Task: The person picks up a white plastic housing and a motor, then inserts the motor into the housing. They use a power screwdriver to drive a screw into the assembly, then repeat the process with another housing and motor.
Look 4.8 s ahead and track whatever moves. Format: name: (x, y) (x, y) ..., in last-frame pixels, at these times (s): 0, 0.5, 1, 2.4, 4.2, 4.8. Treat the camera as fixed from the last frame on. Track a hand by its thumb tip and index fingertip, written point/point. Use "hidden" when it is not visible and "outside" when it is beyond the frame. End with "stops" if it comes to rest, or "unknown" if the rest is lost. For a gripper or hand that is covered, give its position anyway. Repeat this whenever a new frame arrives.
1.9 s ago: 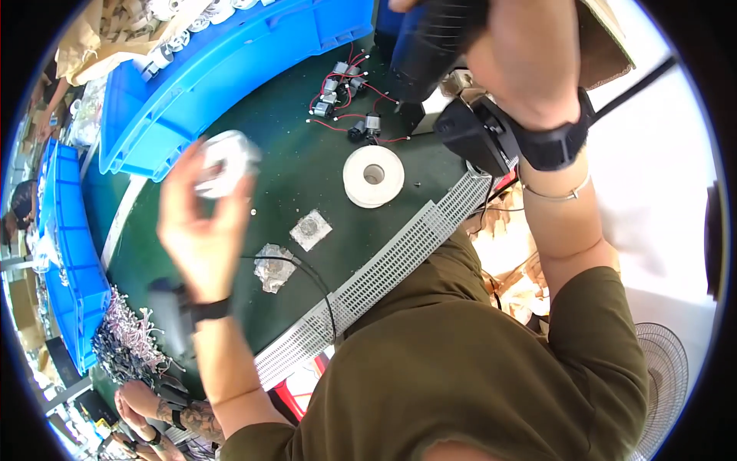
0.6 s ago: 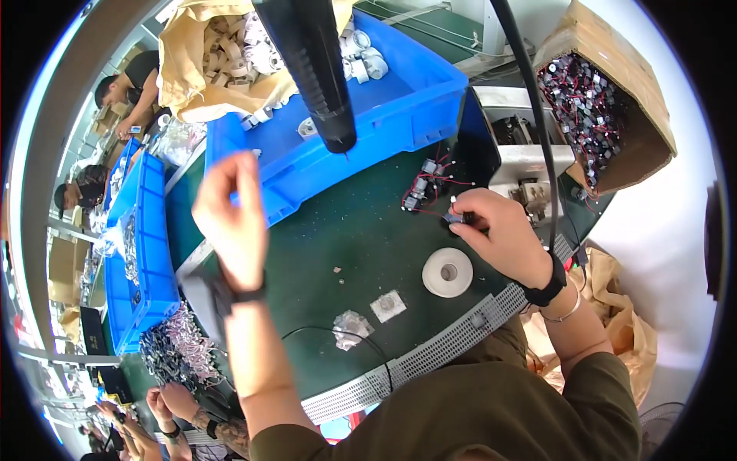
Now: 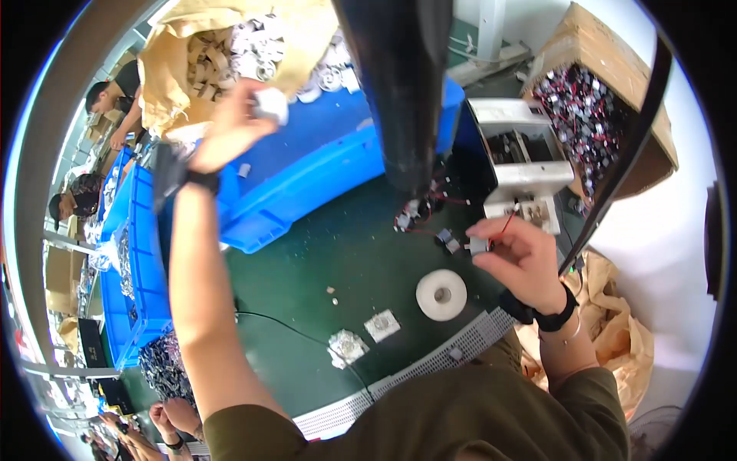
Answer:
black power screwdriver: (400, 75) (400, 75) (400, 75) (197, 82) (519, 226) (514, 237)
white round plastic housing: (269, 106) (434, 285) (436, 292) stops
small motor with red wire: (479, 244) (467, 276) (450, 296) (442, 293) stops
left hand: (272, 136)/(268, 98) (437, 305)/(434, 265) (443, 312)/(434, 260) (434, 306)/(440, 289) stops
right hand: (479, 264)/(476, 236) (474, 281)/(468, 250) (452, 299)/(449, 279) (179, 158)/(189, 121) (516, 219)/(500, 141) (496, 248)/(494, 158)

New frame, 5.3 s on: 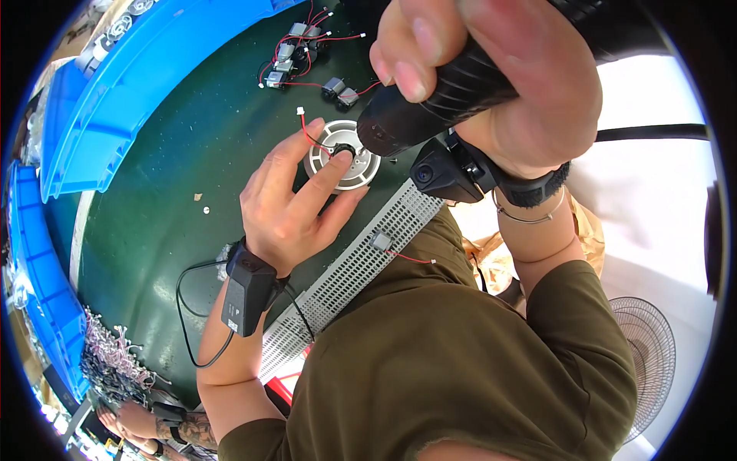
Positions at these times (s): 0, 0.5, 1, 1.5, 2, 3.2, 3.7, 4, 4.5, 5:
black power screwdriver: (455, 83) (467, 72) (430, 47) (378, 27) hidden hidden hidden hidden hidden hidden
white round plastic housing: (344, 154) (346, 157) (134, 220) (92, 298) (92, 298) (92, 298) hidden hidden hidden hidden
small motor with red wire: (344, 151) (342, 155) (132, 232) (97, 274) (64, 331) hidden hidden hidden hidden hidden
small motor with red wire: (382, 241) (382, 241) (382, 241) (368, 210) (352, 177) (381, 151) (388, 161) stops
left hand: (349, 186)/(342, 157) (353, 186)/(345, 157) (145, 228)/(129, 220) (382, 252)/(392, 225) (325, 200)/(309, 143) (119, 81)/(125, 64) (122, 80)/(110, 87) (143, 75)/(147, 66) (163, 48)/(170, 40) (162, 66)/(176, 40)
right hand: outside (358, 40)/(365, 10) outside unknown

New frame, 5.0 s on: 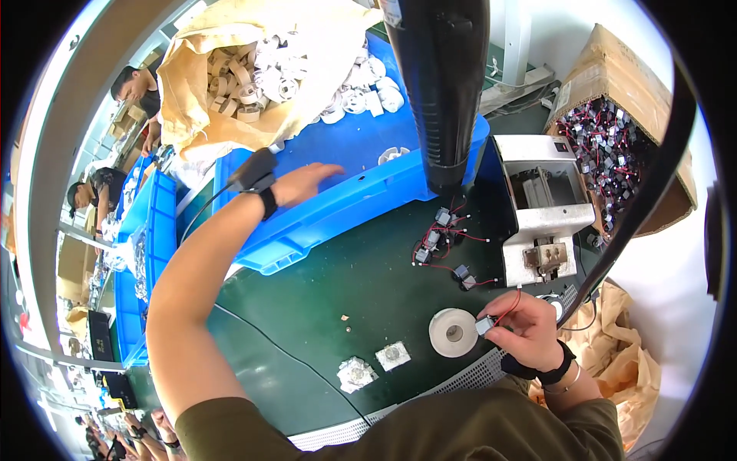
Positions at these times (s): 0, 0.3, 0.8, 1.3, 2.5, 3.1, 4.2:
left hand: (329, 193)/(341, 171) (363, 185)/(376, 169) (325, 204)/(334, 186) (310, 211)/(295, 210) (331, 203)/(331, 213) (281, 233)/(279, 231) (344, 181)/(350, 178)

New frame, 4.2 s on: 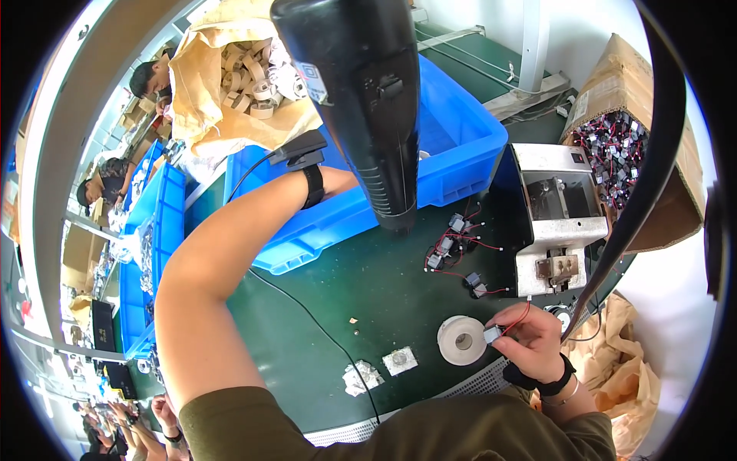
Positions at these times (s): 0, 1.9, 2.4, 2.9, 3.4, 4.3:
small motor with red wire: (493, 334) (491, 330) (520, 352) (523, 371) (512, 345) (492, 327)
white round plastic housing: hidden (369, 152) (369, 152) (369, 152) (372, 162) (461, 326)
handful of small white plastic pieces: hidden (320, 164) (226, 333) (239, 353) hidden hidden
left hand: (359, 181)/(365, 179) (331, 170)/(334, 164) (232, 335)/(230, 322) (195, 249)/(197, 243) (369, 180)/(375, 146) (463, 350)/(459, 304)
right hand: (493, 344)/(495, 323) (490, 344)/(492, 317) (517, 366)/(523, 336) (521, 385)/(528, 355) (512, 359)/(518, 331) (494, 339)/(496, 315)

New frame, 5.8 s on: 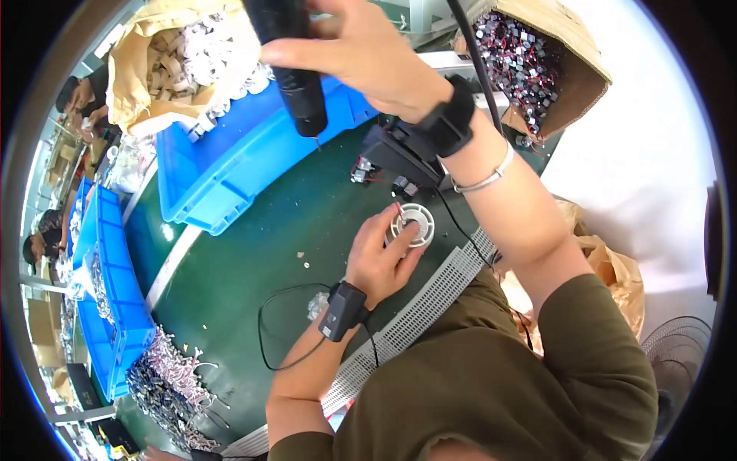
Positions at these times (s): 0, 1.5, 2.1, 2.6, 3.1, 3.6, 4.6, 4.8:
black power screwdriver: (290, 58) (507, 117) (473, 157) (466, 164) hidden hidden (467, 167) (465, 164)
small motor with red wire: (411, 226) (392, 230) (400, 223) stops
white round plastic housing: (412, 225) (394, 230) (401, 224) stops
small silver screw: hidden hidden (430, 200) (408, 223) (405, 231) (409, 230) (414, 215) (413, 215)
left hand: (414, 247)/(413, 224) (389, 250)/(391, 224) (405, 247)/(401, 223) (403, 236)/(402, 227) (403, 238)/(404, 230) (411, 239)/(405, 226) stops
right hand: (266, 44)/(274, 15) (495, 92)/(501, 67) (455, 112)/(438, 52) (415, 135)/(407, 57) unknown

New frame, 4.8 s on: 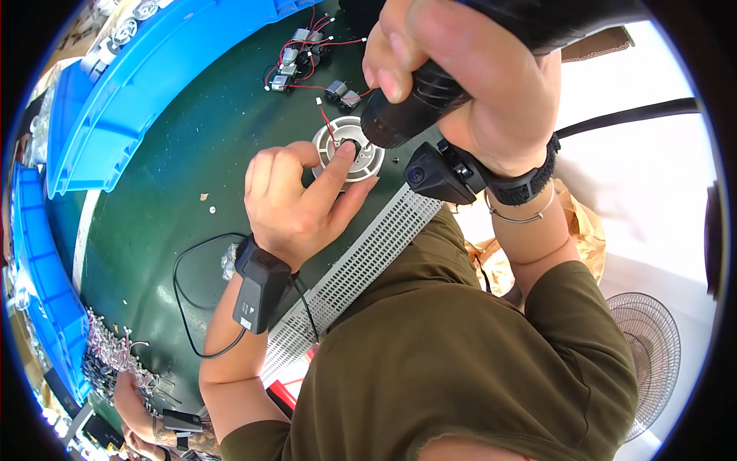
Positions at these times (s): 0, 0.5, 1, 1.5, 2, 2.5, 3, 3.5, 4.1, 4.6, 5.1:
black power screwdriver: (449, 78) (482, 47) (466, 21) (386, 12) outside outside outside outside outside outside hidden
small motor with red wire: (349, 148) (352, 147) (157, 184) (102, 289) (102, 289) hidden hidden hidden hidden hidden hidden
white round plastic housing: (349, 150) (352, 150) (157, 184) (102, 289) (102, 289) hidden hidden hidden hidden hidden hidden
small motor with red wire: (350, 99) (350, 99) (350, 99) (350, 99) (331, 63) (334, 55) (360, 60) (352, 58) (351, 64) (379, 89) (386, 99)
white round plastic housing: hidden hidden hidden hidden hidden hidden hidden outside (171, 93) (253, 156) (344, 151)
white round plastic housing: hidden hidden hidden hidden hidden hidden hidden (204, 4) (192, 122) (235, 114) (235, 114)
left hand: (353, 178)/(345, 149) (361, 181)/(348, 151) (168, 195)/(146, 187) (317, 105)/(317, 83) (326, 52)/(332, 52) (69, 70)/(77, 67) (233, 38)/(230, 37) outside (203, 91)/(182, 68) (277, 160)/(251, 125) (377, 194)/(311, 137)
right hand: (375, 17)/outside (365, 74)/(345, 29) unknown

